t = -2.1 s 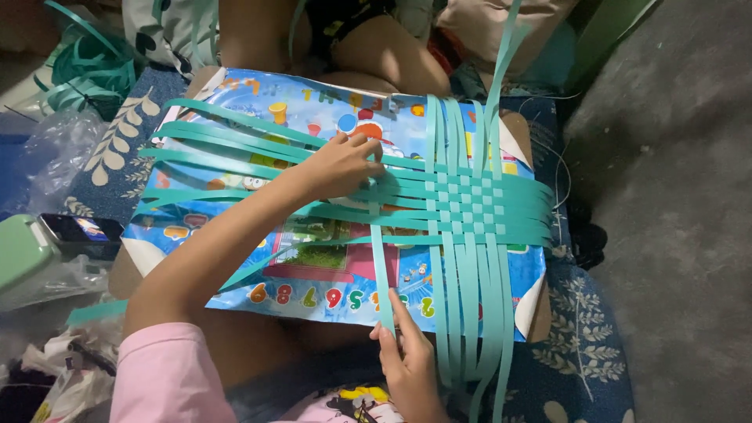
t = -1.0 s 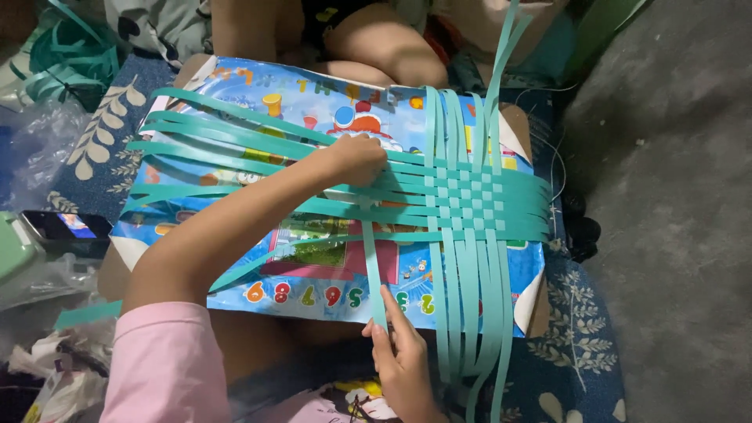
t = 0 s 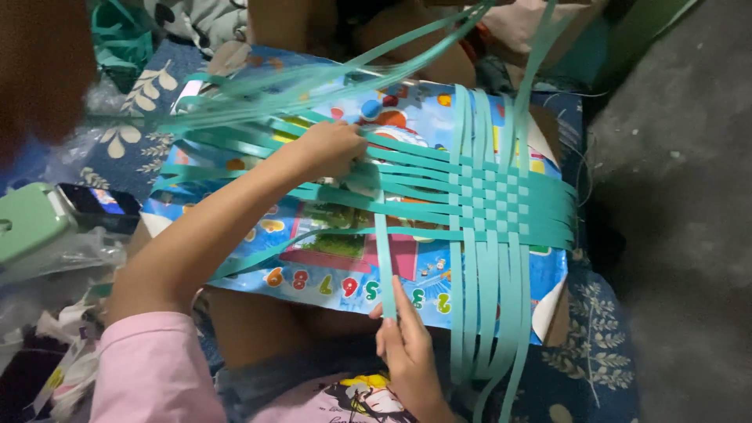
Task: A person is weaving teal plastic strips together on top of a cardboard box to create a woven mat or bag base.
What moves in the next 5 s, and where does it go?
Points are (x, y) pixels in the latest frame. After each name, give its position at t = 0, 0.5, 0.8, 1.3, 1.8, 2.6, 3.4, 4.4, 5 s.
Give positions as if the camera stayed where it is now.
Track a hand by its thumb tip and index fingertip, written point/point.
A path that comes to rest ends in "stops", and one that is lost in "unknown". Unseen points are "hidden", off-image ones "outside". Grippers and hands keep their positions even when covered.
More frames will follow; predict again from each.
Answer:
teal plastic strip: (384, 261) (385, 261) (385, 259) (379, 257) (380, 257) (384, 251) (404, 257) (404, 263) (412, 260)
left hand: (344, 156)/(348, 161) (344, 168)/(356, 163) (358, 160)/(362, 157) (365, 155)/(375, 161) (365, 165)/(386, 173) (376, 146)/(384, 155) (393, 145)/(396, 140) (409, 118)/(405, 121) (388, 143)/(405, 138)
right hand: (388, 318)/(399, 279) (386, 319)/(398, 280) (387, 315)/(400, 277) (385, 318)/(392, 284) (382, 317)/(389, 285) (379, 324)/(394, 285) (399, 332)/(414, 291) (406, 349)/(421, 305) (410, 315)/(424, 279)

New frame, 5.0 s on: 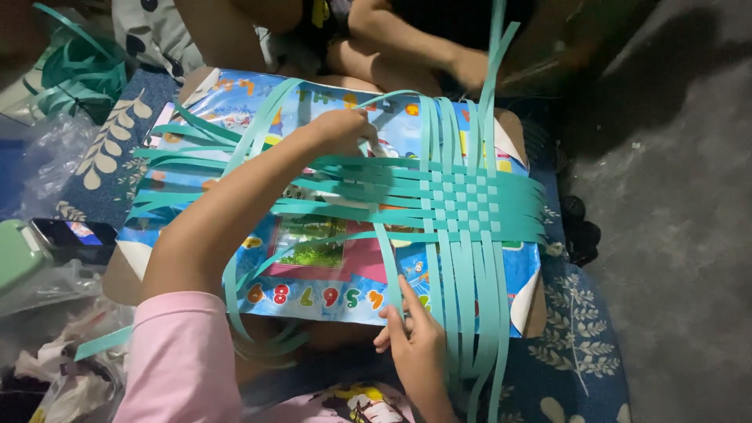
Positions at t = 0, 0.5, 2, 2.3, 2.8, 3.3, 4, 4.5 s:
teal plastic strip: (389, 261) (390, 256) (386, 239) (389, 237) (400, 240) (410, 248) (426, 247) (422, 250)
bunch of loose teal strips: (244, 153) (244, 153) (244, 153) (244, 153) (244, 153) (287, 182) (254, 173) (254, 173)
left hand: (359, 153)/(375, 147) (374, 130)/(369, 125) (386, 151)/(379, 159) (392, 164)/(398, 140) (402, 132)/(407, 119) (417, 102)/(411, 81) (403, 160)/(420, 142) (415, 152)/(424, 138)
right hand: (387, 312)/(399, 276) (389, 309)/(405, 272) (385, 292)/(390, 266) (383, 297)/(391, 268) (392, 323)/(390, 293) (413, 380)/(430, 334) (452, 360)/(445, 349) (443, 357)/(434, 356)

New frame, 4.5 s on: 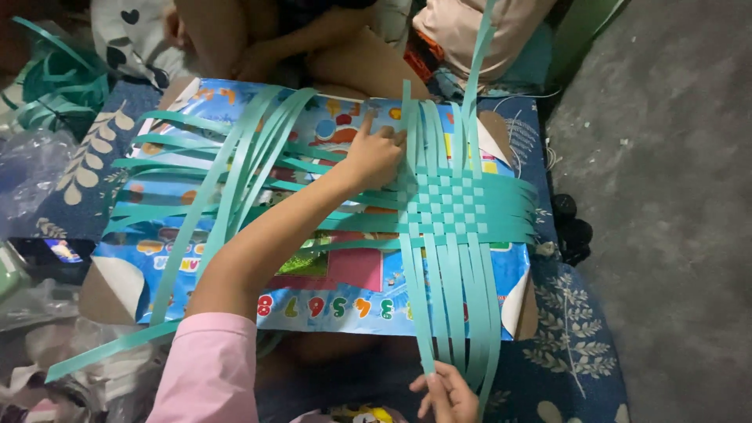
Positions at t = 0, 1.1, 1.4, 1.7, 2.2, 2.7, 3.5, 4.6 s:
left hand: (397, 156)/(406, 143) (391, 158)/(410, 136) (382, 163)/(409, 137) (379, 159)/(409, 133) (396, 175)/(410, 156) (316, 211)/(345, 176) (170, 399)/(96, 403) outside/(113, 416)
right hand: (431, 368)/(422, 366) (453, 371)/(441, 377) (433, 382)/(425, 384) (432, 400)/(437, 383) (493, 415)/(498, 406) (407, 410)/(397, 395) (221, 417)/(223, 382) outside

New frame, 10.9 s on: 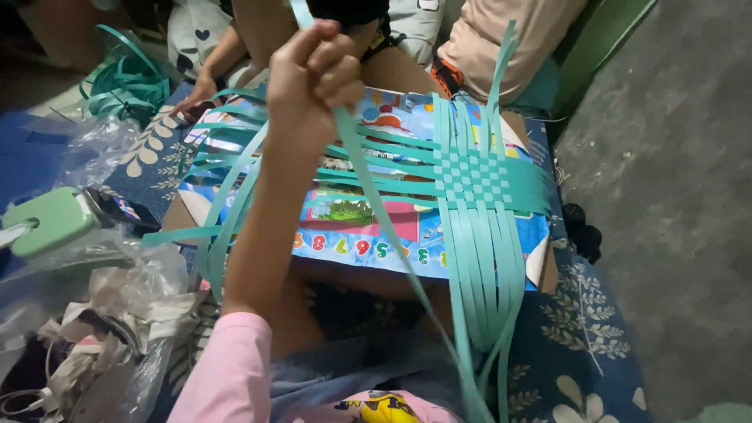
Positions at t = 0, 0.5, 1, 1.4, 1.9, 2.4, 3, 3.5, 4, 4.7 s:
teal plastic strip: (411, 276) (355, 311) (376, 306) (382, 301) (446, 304) (430, 306) (428, 269) (456, 268) (453, 267) (454, 279)
left hand: (324, 24)/(327, 35) (346, 54)/(343, 74) (342, 71)/(369, 107) (396, 121)/(410, 145) (453, 219)/(461, 224) (449, 223)/(445, 225) (450, 179)/(452, 205) (431, 188)/(411, 189) (425, 181)/(414, 179) (427, 184)/(429, 177)

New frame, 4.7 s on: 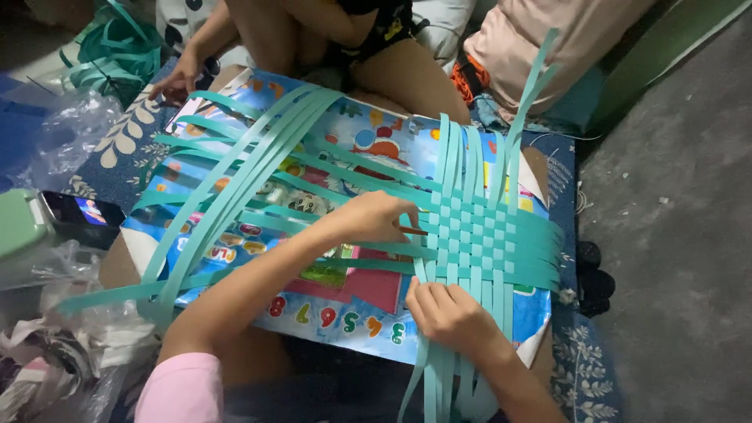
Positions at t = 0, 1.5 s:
left hand: (407, 239)/(412, 227) (401, 214)/(380, 225)

